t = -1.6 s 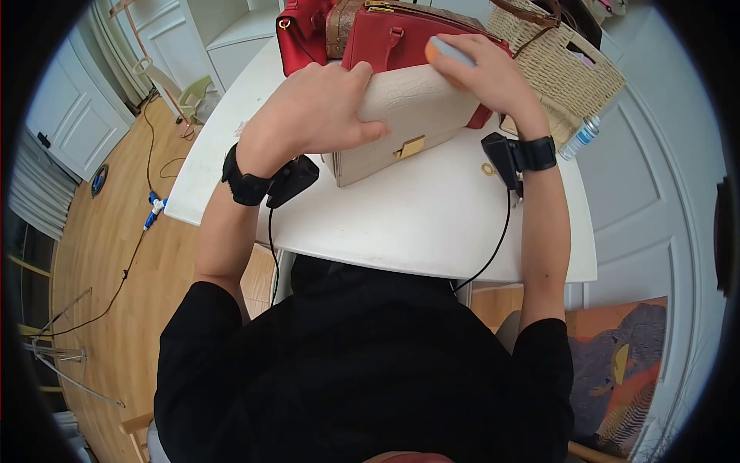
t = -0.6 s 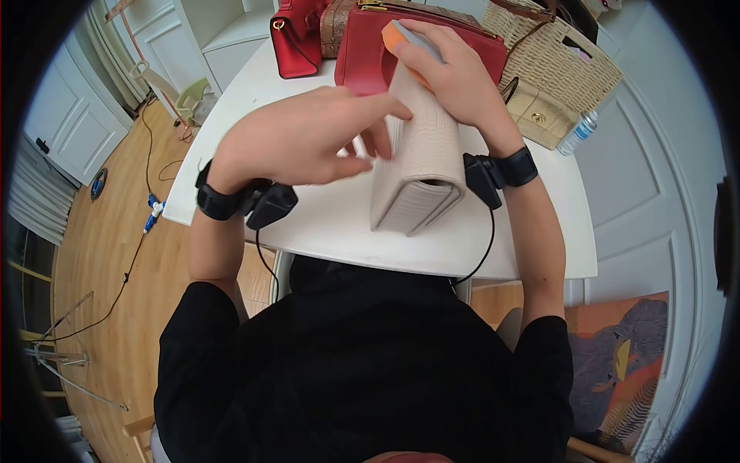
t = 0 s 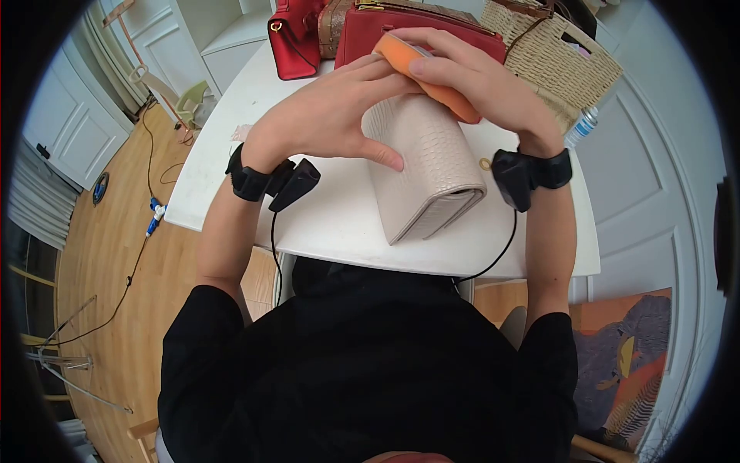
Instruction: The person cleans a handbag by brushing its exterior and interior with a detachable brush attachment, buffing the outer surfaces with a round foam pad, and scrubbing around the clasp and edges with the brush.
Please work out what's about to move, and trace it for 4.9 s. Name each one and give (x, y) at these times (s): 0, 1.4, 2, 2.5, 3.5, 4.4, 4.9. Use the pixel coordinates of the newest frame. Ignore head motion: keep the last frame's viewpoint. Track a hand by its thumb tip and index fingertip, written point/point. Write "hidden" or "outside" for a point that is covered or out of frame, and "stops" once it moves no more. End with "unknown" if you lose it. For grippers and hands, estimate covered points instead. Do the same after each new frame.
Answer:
cream crocodile-pattern handbag: (423, 160) (392, 150) (386, 140) (387, 137) (342, 140) (389, 164) (375, 127)
round orange and gray foam pad: (425, 75) (466, 119) (495, 95) (488, 119) (442, 149) (437, 152) (466, 131)
left hand: (396, 164)/(428, 83) (414, 151)/(400, 89) (411, 133)/(376, 84) (413, 125)/(380, 77) (335, 108)/(317, 85) (395, 137)/(425, 109) (319, 100)/(351, 68)
right hand: (418, 63)/(399, 36) (462, 146)/(450, 85) (500, 95)/(474, 56) (494, 115)/(491, 73) (426, 180)/(439, 102) (421, 172)/(433, 101) (467, 133)/(461, 88)

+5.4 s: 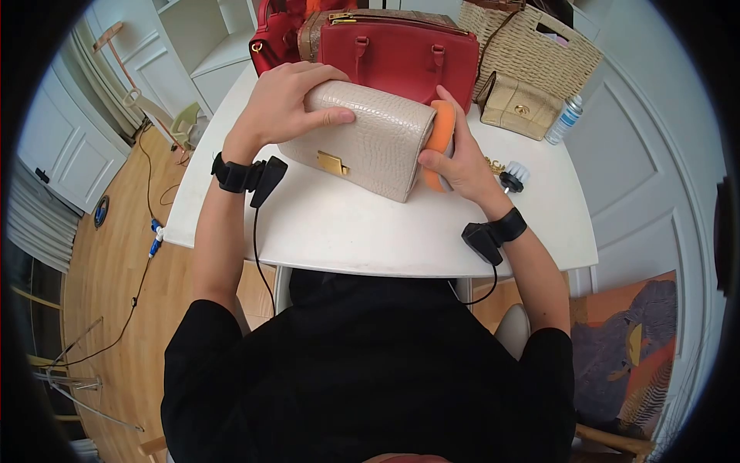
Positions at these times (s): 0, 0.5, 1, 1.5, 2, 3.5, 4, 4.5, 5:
cream crocodile-pattern handbag: (354, 137) (349, 127) (347, 125) (346, 125) (348, 124) (346, 126) (323, 136) stops
round orange and gray foam pad: (439, 145) (442, 146) (459, 140) (443, 172) (442, 172) (441, 171) (430, 176) (430, 170) (381, 172)
left hand: (350, 120)/(342, 83) (354, 108)/(333, 79) (354, 102)/(328, 77) (354, 101)/(329, 76) (357, 101)/(330, 76) (349, 104)/(334, 76) (309, 122)/(309, 85) (301, 120)/(309, 79) (306, 112)/(318, 79)
right hand: (410, 158)/(441, 89) (418, 145)/(438, 93) (436, 142)/(448, 101) (420, 181)/(431, 138) (418, 181)/(431, 140) (416, 183)/(431, 134) (410, 194)/(416, 138) (406, 184)/(419, 123) (397, 180)/(398, 143)

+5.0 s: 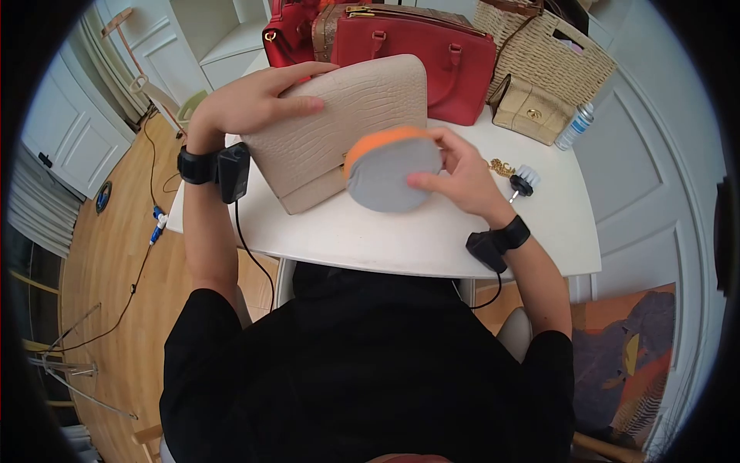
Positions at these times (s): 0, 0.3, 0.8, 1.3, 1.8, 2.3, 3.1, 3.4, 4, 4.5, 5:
cream crocodile-pattern handbag: (333, 130) (333, 129) (335, 131) (361, 156) (364, 156) (356, 140) (343, 129) (341, 129) (342, 129) (320, 122) (309, 114)
round orange and gray foam pad: (392, 169) (424, 137) (411, 146) (430, 139) (419, 135) (461, 120) (417, 163) (437, 128) (438, 124) (430, 131) (431, 125)
left hand: (318, 105)/(332, 71) (321, 100)/(332, 71) (319, 114)/(354, 75) (374, 119)/(393, 100) (360, 88)/(364, 92) (333, 71)/(333, 76) (311, 62)/(313, 69) (313, 61)/(313, 69) (314, 61)/(313, 69) (402, 119)/(392, 94) (429, 145)/(411, 104)
right hand: (408, 179)/(410, 140) (430, 137)/(443, 121) (422, 146)/(429, 127) (438, 137)/(444, 124) (426, 146)/(431, 128) (485, 114)/(463, 103) (416, 175)/(416, 145) (445, 128)/(443, 119) (440, 130)/(448, 116) (429, 141)/(433, 129) (431, 137)/(431, 128)

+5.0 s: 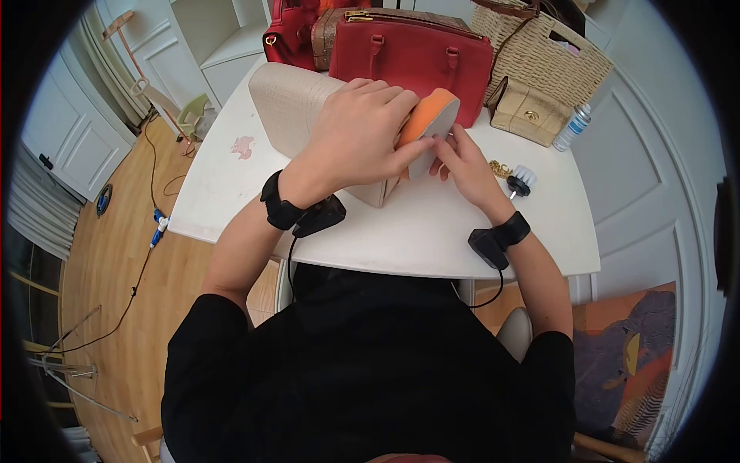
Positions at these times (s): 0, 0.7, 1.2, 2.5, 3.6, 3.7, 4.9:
cream crocodile-pattern handbag: (312, 118) (312, 118) (312, 118) (312, 118) (312, 118) (312, 118) (332, 147)
round orange and gray foam pad: (429, 127) (429, 131) (433, 142) (438, 147) (436, 152) (438, 143) (441, 138)
left hand: (427, 146)/(410, 107) (404, 158)/(417, 109) (420, 177)/(445, 93) (428, 141)/(436, 96) (420, 126)/(436, 107) (413, 118)/(430, 103) (358, 109)/(348, 113)
right hand: (429, 139)/(429, 130) (439, 128)/(425, 128) (445, 127)/(420, 145) (440, 134)/(414, 159) (441, 134)/(413, 150) (448, 128)/(419, 138) (469, 114)/(447, 120)

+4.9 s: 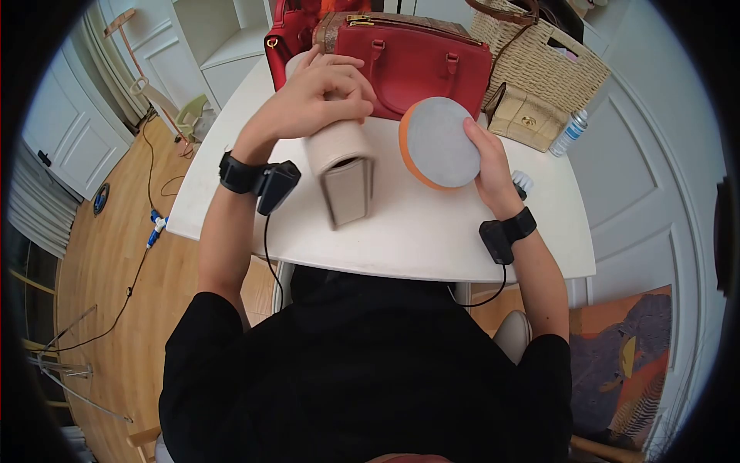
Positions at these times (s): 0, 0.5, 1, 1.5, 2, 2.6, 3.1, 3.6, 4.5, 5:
cream crocodile-pattern handbag: (335, 148) (322, 149) (350, 137) (354, 144) (354, 146) (339, 115) (338, 115) (334, 130) (323, 125) (318, 121)
round orange and gray foam pad: (441, 142) (444, 135) (466, 128) (441, 140) (451, 159) (447, 142) (446, 136) (451, 140) (437, 133) (430, 149)
left hand: (361, 112)/(351, 116) (343, 127)/(347, 83) (287, 164)/(345, 103) (293, 101)/(339, 83) (339, 76)/(341, 84) (331, 70)/(318, 76) (319, 91)/(316, 68) (315, 95)/(313, 74) (312, 99)/(291, 83) (301, 97)/(291, 67)
right hand: (468, 118)/(446, 125) (474, 116)/(454, 120) (499, 112)/(481, 114) (455, 126)/(446, 120) (467, 137)/(448, 126) (459, 125)/(449, 123) (463, 122)/(453, 120) (467, 124)/(472, 115) (448, 137)/(463, 117) (446, 148)/(441, 138)

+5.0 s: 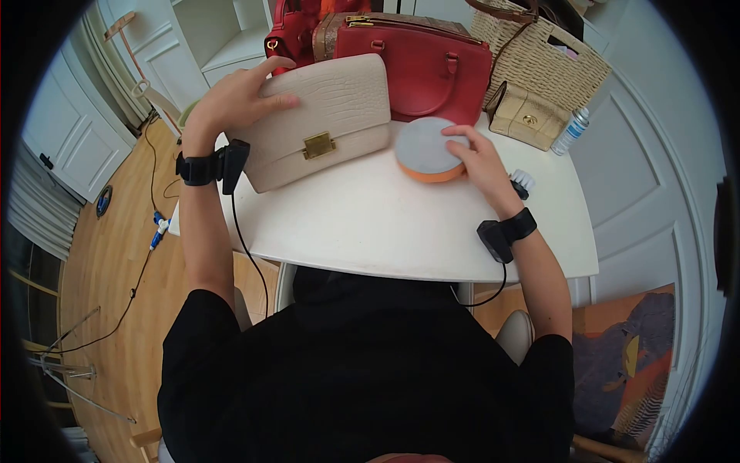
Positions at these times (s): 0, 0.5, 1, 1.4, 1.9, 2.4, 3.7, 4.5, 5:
cream crocodile-pattern handbag: (318, 123) (314, 126) (327, 140) (332, 147) (334, 145) (337, 142) stops
round orange and gray foam pad: (431, 149) (438, 143) (434, 144) (421, 140) (450, 131) (427, 171) (430, 168) (424, 202) (422, 201)
left hand: (300, 98)/(291, 69) (294, 107)/(315, 67) (330, 99)/(339, 97) (319, 74)/(329, 76) (304, 69)/(308, 75) (311, 67)/(311, 72) stops
right hand: (446, 148)/(442, 138) (452, 137)/(449, 131) (468, 121)/(444, 121) (448, 142)/(441, 111) (473, 136)/(458, 111) (425, 167)/(421, 147) (442, 162)/(427, 154) (423, 186)/(421, 173) (422, 180)/(419, 176)

